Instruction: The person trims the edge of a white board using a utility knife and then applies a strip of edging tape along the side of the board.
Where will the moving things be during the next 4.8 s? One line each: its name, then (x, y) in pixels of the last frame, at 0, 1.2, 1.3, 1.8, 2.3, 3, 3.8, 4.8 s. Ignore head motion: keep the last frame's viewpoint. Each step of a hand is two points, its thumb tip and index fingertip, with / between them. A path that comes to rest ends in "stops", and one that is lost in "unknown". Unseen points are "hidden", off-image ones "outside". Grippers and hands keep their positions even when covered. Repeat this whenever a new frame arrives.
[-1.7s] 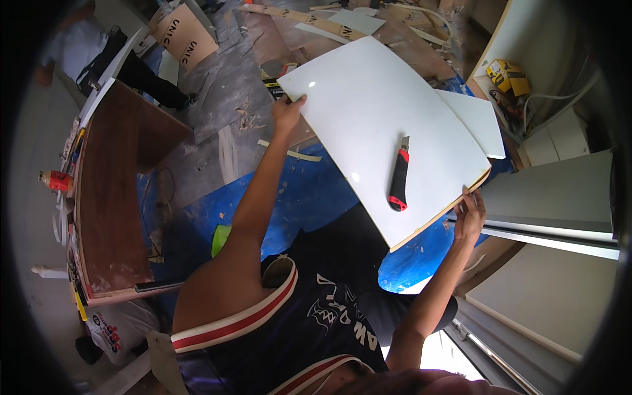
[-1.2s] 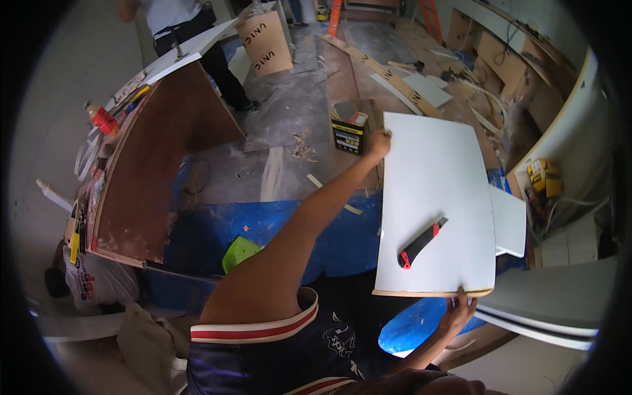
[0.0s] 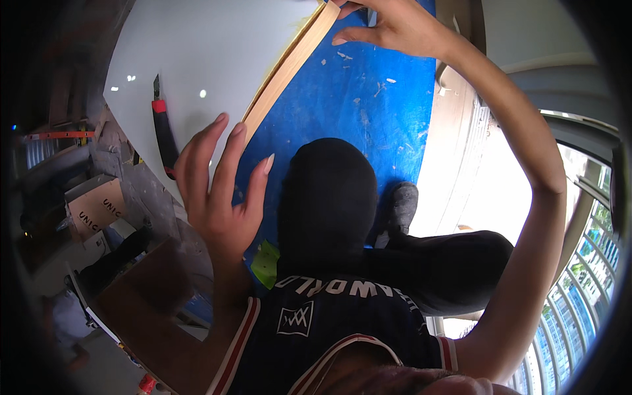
wood-grain edging strip: (287, 67) (290, 31) (291, 33) (255, 97) (241, 124) (239, 131) (239, 136) (244, 133)
left hand: (258, 159)/(235, 125) (289, 46)/(288, 24) (290, 46)/(289, 24) (221, 166)/(197, 155) (211, 205)/(198, 208) (213, 207)/(196, 211) (219, 216)/(211, 223) (263, 236)/(258, 239)
right hand: (342, 36)/outside (326, 8)/outside (326, 9)/outside (336, 17)/outside (342, 13)/(310, 4) (333, 17)/(302, 10) (338, 22)/(316, 13) (353, 23)/(339, 17)

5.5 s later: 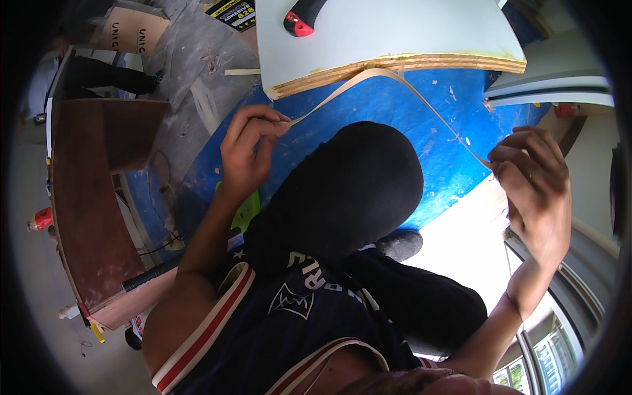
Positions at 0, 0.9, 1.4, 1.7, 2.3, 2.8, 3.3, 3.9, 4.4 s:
wood-grain edging strip: (385, 73) (528, 12) (546, 5) (543, 27) (405, 112) (389, 77) (414, 68) (415, 59) (412, 61)
left hand: (278, 126)/(282, 128) (282, 90)/(275, 75) (281, 92)/(276, 75) (269, 95)/(257, 59) (261, 122)/(260, 99) (274, 112)/(276, 88) (273, 97)/(274, 84) (274, 99)/(280, 84) (277, 100)/(283, 86)
right hand: (499, 177)/(509, 169) (580, 134)/(581, 117) (590, 148)/(583, 137) (577, 176)/(578, 158) (516, 135)/(515, 107) (501, 91)/(495, 60) (516, 89)/(519, 71) (513, 77)/(515, 61) (511, 77)/(514, 62)

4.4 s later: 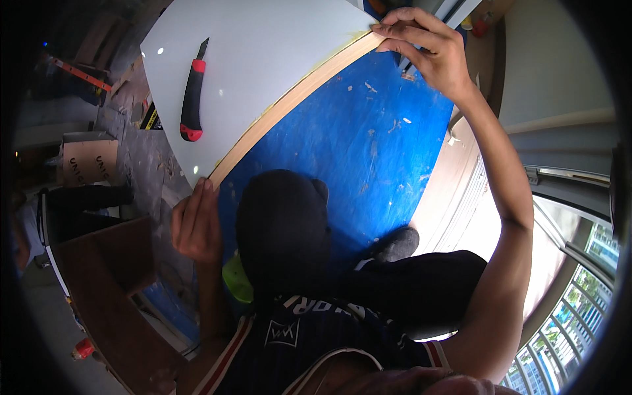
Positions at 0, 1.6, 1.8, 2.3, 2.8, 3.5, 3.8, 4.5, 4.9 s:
wood-grain edging strip: (284, 105) (283, 102) (277, 109) (285, 107) (288, 111) (284, 123) (284, 128) (302, 172) (284, 141)
left hand: (213, 192)/(208, 182) (208, 194)/(204, 183) (193, 199)/(186, 187) (229, 239)/(226, 231) (223, 244)/(216, 242) (236, 227)/(243, 206) (232, 223)/(241, 210) (218, 231)/(226, 221) (215, 209)/(208, 197)
right hand: (384, 47)/(376, 32) (384, 45)/(379, 30) (392, 37)/(383, 25) (409, 56)/(396, 53) (419, 83)/(401, 84) (331, 93)/(320, 68) (329, 94)/(325, 77) (369, 131)/(357, 103) (382, 85)/(365, 67)

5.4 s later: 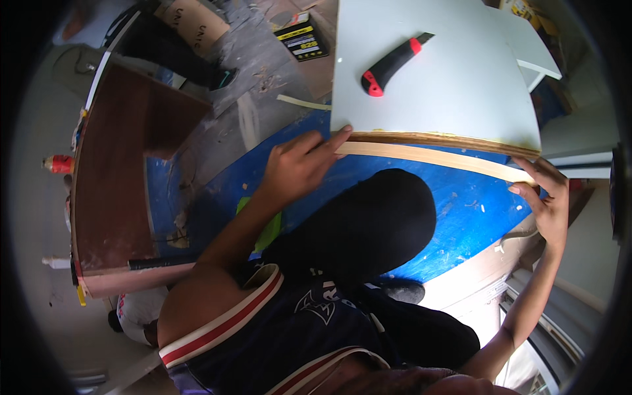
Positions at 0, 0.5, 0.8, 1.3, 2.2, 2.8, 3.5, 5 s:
wood-grain edging strip: (439, 158) (452, 167) (447, 168) (457, 157) (459, 171) (443, 179) (467, 147) (474, 138)
left hand: (337, 156)/(350, 128) (333, 156)/(334, 137) (330, 164)/(335, 146) (327, 161)/(340, 143) (352, 158)/(374, 147) (349, 166)/(375, 145) (371, 150)/(393, 129) (373, 142)/(392, 116)
right hand: (515, 186)/(516, 155) (524, 194)/(534, 176) (521, 180)/(526, 175) (524, 166)/(526, 151) (519, 172)/(519, 160) (508, 177)/(508, 164) (537, 160)/(538, 152) (533, 159)/(535, 147)

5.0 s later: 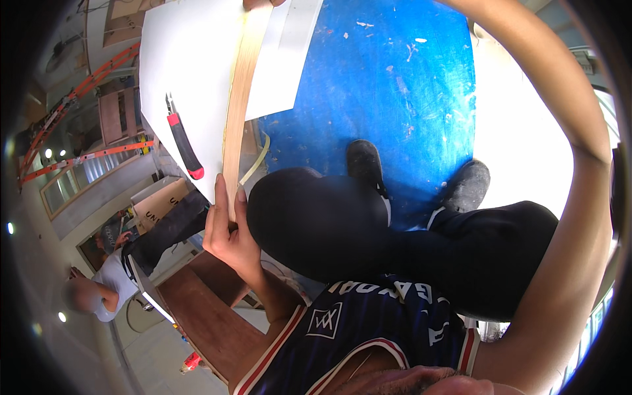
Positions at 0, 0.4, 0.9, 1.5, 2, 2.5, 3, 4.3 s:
wood-grain edging strip: (238, 99) (238, 100) (240, 100) (239, 104) (239, 91) (232, 88) (252, 80) (293, 136)
left hand: (238, 191)/(215, 174) (238, 190)/(216, 174) (239, 190)/(218, 172) (238, 190)/(217, 171) (237, 186)/(215, 167) (237, 189)/(215, 174) (245, 182)/(225, 164) (241, 223)/(224, 212)
right hand: outside outside/(257, 1) (285, 0)/(262, 0) (283, 2)/(260, 0) outside outside (316, 4)/outside outside

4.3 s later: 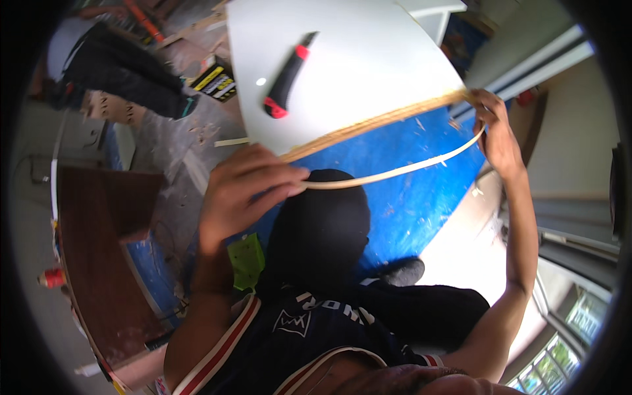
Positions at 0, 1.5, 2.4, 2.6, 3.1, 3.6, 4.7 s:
wood-grain edging strip: (403, 171) (443, 111) (434, 107) (434, 108) (430, 112) (415, 111) (400, 142)
white laminated plywood board: (341, 61) (335, 75) (336, 79) (335, 81) (327, 60) (323, 40) (366, 75)
left hand: (294, 189)/(303, 169) (293, 160)/(261, 130) (280, 161)/(261, 134) (269, 163)/(262, 137) (268, 168)/(279, 166) (273, 165)/(279, 160) (326, 172)/(335, 137)
right hand: (476, 120)/(480, 112) (466, 99)/(467, 76) (468, 101)/(469, 79) (468, 100)/(468, 79) (463, 102)/(466, 81) (452, 106)/(457, 81) (462, 150)/(455, 124)

